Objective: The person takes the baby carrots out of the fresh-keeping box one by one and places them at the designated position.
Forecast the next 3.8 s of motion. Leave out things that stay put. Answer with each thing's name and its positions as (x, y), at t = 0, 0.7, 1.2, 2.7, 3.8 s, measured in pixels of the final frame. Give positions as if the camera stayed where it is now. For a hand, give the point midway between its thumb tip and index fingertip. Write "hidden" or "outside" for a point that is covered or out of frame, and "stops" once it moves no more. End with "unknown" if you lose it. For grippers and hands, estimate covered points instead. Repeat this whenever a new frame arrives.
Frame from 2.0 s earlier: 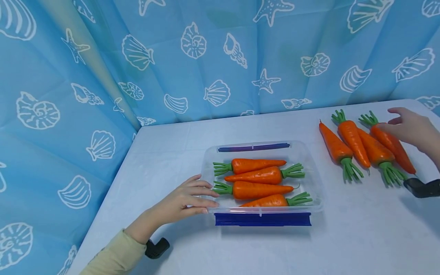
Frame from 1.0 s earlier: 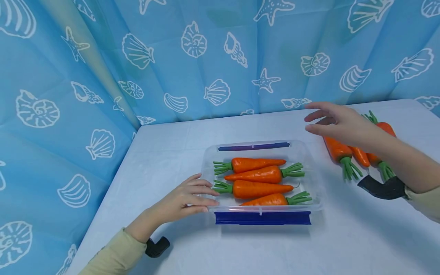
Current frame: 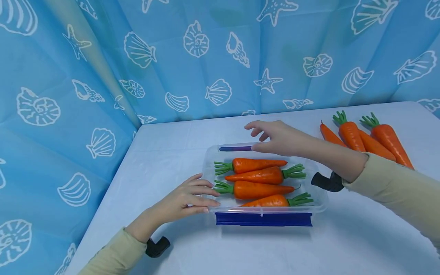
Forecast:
orange carrot with green top: (252, 165) (252, 165) (240, 166) (241, 166) (263, 147)
right hand: (252, 139) (239, 156) (238, 163) (239, 168) (257, 142)

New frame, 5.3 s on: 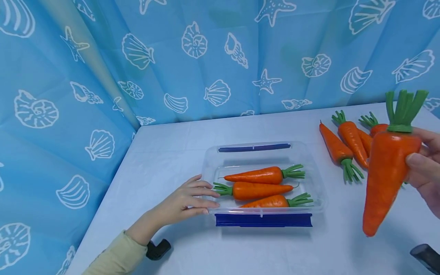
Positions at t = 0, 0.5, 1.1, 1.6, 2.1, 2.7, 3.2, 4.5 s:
orange carrot with green top: hidden (377, 198) (362, 221) (364, 228) (365, 224) stops

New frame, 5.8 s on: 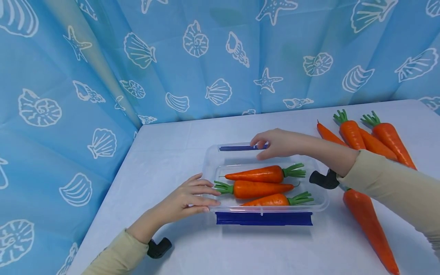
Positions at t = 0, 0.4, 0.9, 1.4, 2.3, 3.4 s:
orange carrot with green top: (264, 175) (264, 175) (262, 177) (262, 178) (254, 162) (285, 138)
right hand: (257, 154) (254, 164) (260, 177) (261, 178) (254, 162) (286, 128)

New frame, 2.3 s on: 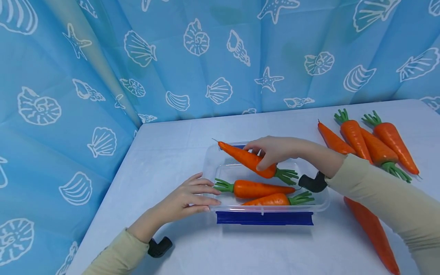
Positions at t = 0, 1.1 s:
orange carrot with green top: (254, 162) (287, 138)
right hand: (255, 161) (287, 127)

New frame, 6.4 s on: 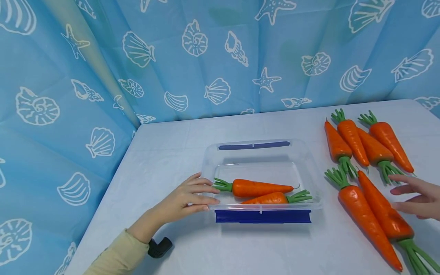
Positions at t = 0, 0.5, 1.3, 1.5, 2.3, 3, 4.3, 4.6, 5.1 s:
orange carrot with green top: (254, 189) (254, 189) (254, 189) (254, 189) (254, 189) (254, 188) (258, 174) (259, 166) (267, 161)

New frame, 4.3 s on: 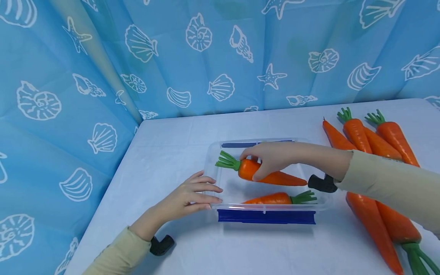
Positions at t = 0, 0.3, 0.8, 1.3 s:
orange carrot with green top: (262, 173) (264, 165) (272, 161) (292, 151)
right hand: (251, 171) (254, 161) (261, 153) (287, 137)

